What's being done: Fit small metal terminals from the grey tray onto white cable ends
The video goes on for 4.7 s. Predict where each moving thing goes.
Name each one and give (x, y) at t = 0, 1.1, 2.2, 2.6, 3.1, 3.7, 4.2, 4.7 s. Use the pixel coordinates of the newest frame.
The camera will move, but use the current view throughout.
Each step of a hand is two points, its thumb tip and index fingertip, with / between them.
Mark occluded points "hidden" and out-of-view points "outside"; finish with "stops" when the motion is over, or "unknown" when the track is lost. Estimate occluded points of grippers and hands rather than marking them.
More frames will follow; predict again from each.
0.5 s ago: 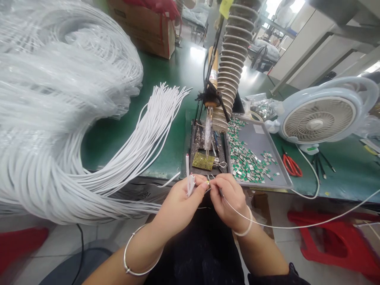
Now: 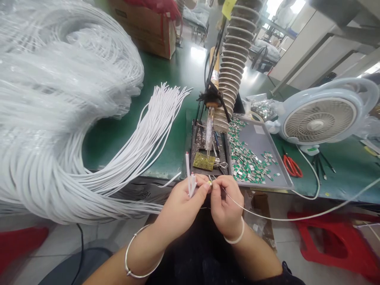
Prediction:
small bunch of white cables: (191, 184) (189, 173) (189, 158) (188, 157) (188, 166) (185, 185) (193, 179) (193, 178)
long silver solder wire: (291, 219) (290, 197) (291, 189) (293, 190) (294, 188) (314, 218) (318, 189) (314, 202)
small green and silver terminal: (211, 180) (207, 170) (207, 157) (207, 156) (205, 163) hidden hidden hidden
left hand: (190, 182)/(189, 189) (186, 175)/(181, 184) (186, 160)/(178, 169) (187, 160)/(180, 169) (184, 167)/(176, 175) (176, 180)/(179, 183) (179, 184)/(180, 177) (181, 183)/(177, 178)
right hand: (196, 185)/(191, 189) (200, 184)/(193, 180) (196, 171)/(189, 166) (194, 171)/(188, 166) (193, 178)/(185, 173) (220, 176)/(214, 169) (215, 171)/(214, 170) (222, 165)/(217, 166)

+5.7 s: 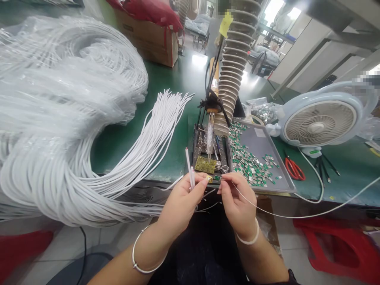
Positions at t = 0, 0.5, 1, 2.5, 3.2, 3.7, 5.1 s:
small bunch of white cables: (192, 179) (193, 179) (191, 178) (192, 164) (191, 167) (192, 165) (190, 174)
long silver solder wire: (300, 217) (296, 209) (293, 200) (292, 200) (291, 203) (293, 199) (296, 205)
small green and silver terminal: (218, 177) (214, 178) (213, 178) (213, 164) (211, 166) (212, 165) (210, 176)
left hand: (187, 178)/(186, 183) (188, 180)/(185, 188) (187, 179)/(183, 187) (187, 165)/(183, 172) (185, 168)/(182, 175) (186, 166)/(183, 172) (185, 175)/(185, 180)
right hand: (202, 184)/(199, 178) (199, 183)/(195, 180) (197, 183)/(193, 181) (197, 179)/(190, 170) (196, 181)/(190, 173) (196, 177)/(189, 169) (196, 179)/(190, 177)

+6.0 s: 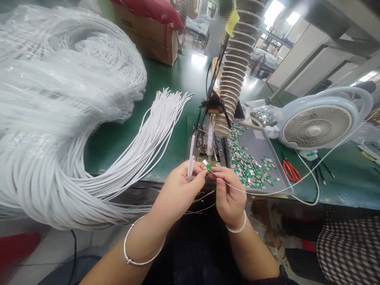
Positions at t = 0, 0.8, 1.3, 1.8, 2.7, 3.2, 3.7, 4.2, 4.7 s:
small bunch of white cables: (190, 168) (190, 163) (191, 170) (181, 185) (194, 188) (189, 186) (193, 182) stops
long silver solder wire: (288, 188) (291, 189) (292, 189) (306, 211) (324, 187) (312, 209) (297, 202) (292, 200) (293, 201)
small green and silver terminal: (207, 165) (207, 161) (207, 168) (217, 194) (229, 214) (214, 211) (212, 225) stops
small green and silver terminal: hidden hidden hidden hidden hidden (242, 169) (213, 179) stops
left hand: (186, 169)/(183, 176) (186, 166)/(182, 173) (186, 173)/(182, 179) (175, 182)/(180, 186) (182, 194)/(183, 188) (180, 183)/(181, 181) (181, 178)/(184, 179) (185, 179)/(187, 180) (185, 182)/(186, 180)
right hand: (197, 179)/(191, 176) (197, 175)/(190, 172) (198, 180)/(191, 176) (206, 191)/(199, 185) (226, 167)/(224, 166) (226, 171)/(221, 168) (197, 183)/(194, 182) (194, 183)/(191, 182) (195, 183)/(191, 183)

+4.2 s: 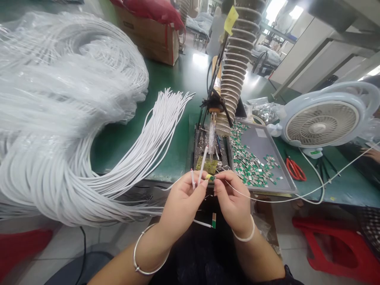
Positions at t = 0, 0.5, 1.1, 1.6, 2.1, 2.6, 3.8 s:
small bunch of white cables: (196, 181) (196, 182) (193, 173) (195, 168) (195, 166) (195, 167) (191, 175)
long silver solder wire: (295, 198) (296, 199) (296, 212) (298, 204) (298, 204) (299, 203) (299, 198)
small green and silver terminal: (214, 220) (214, 222) (207, 215) (205, 208) (205, 206) (204, 207) hidden
small green and silver terminal: (213, 178) (212, 179) (210, 170) (214, 166) (214, 164) (214, 165) (209, 169)
left hand: (187, 178)/(189, 178) (187, 180)/(188, 179) (185, 169)/(185, 170) (189, 165)/(187, 166) (191, 164)/(188, 165) (189, 165)/(188, 166) (187, 174)/(181, 181)
right hand: (196, 181)/(193, 181) (196, 182)/(193, 181) (202, 187)/(197, 177) (200, 180)/(193, 173) stops

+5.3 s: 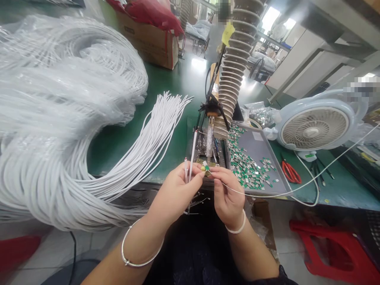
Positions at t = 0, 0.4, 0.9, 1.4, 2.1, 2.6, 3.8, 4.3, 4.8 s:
small bunch of white cables: (188, 172) (185, 174) (188, 171) (188, 169) (188, 175) (177, 179) (185, 189) (189, 191) (193, 192)
long silver solder wire: (291, 192) (288, 190) (288, 189) (289, 189) (290, 187) (309, 216) (320, 183) (316, 205) (301, 210)
small green and silver terminal: (206, 166) (207, 172) (211, 169) (211, 167) (209, 172) (194, 216) hidden hidden hidden
small green and silver terminal: hidden hidden hidden hidden hidden hidden hidden (245, 166) (217, 180)
left hand: (184, 170)/(181, 175) (181, 171)/(181, 178) (184, 167)/(182, 175) (184, 165)/(182, 173) (181, 170)/(181, 178) (166, 171)/(171, 170) (177, 178)/(181, 185) (184, 183)/(183, 186) (188, 179)/(185, 186)
right hand: (196, 180)/(188, 176) (197, 180)/(190, 177) (196, 178)/(190, 173) (197, 176)/(190, 172) (195, 181)/(188, 177) (214, 187)/(208, 179) (226, 169)/(222, 168) (227, 167)/(221, 165) (206, 181)/(199, 177)

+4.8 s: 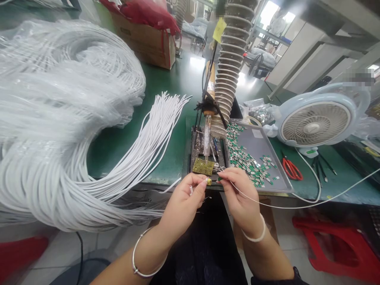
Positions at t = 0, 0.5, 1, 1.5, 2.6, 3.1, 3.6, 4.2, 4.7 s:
small bunch of white cables: (192, 191) (192, 191) (190, 191) (189, 191) (188, 181) (187, 177) (187, 177) (187, 178) (190, 185)
long silver solder wire: (300, 207) (294, 205) (292, 201) stops
small green and silver terminal: (216, 178) (212, 179) (210, 178) (210, 178) (209, 169) (210, 166) (210, 164) (209, 167) (211, 175)
left hand: (187, 178)/(184, 185) (188, 182)/(185, 189) (187, 180)/(185, 188) (187, 180)/(184, 189) (185, 172)/(180, 178) (186, 169)/(180, 175) (187, 168)/(180, 174) (186, 170)/(180, 176) (186, 175)/(185, 181)
right hand: (204, 180)/(197, 176) (199, 179)/(193, 176) (194, 180)/(190, 175) (193, 181)/(189, 177) (198, 184)/(190, 178) (196, 180)/(189, 173) (195, 179)/(188, 171) (193, 181)/(187, 172) (199, 178)/(191, 174)

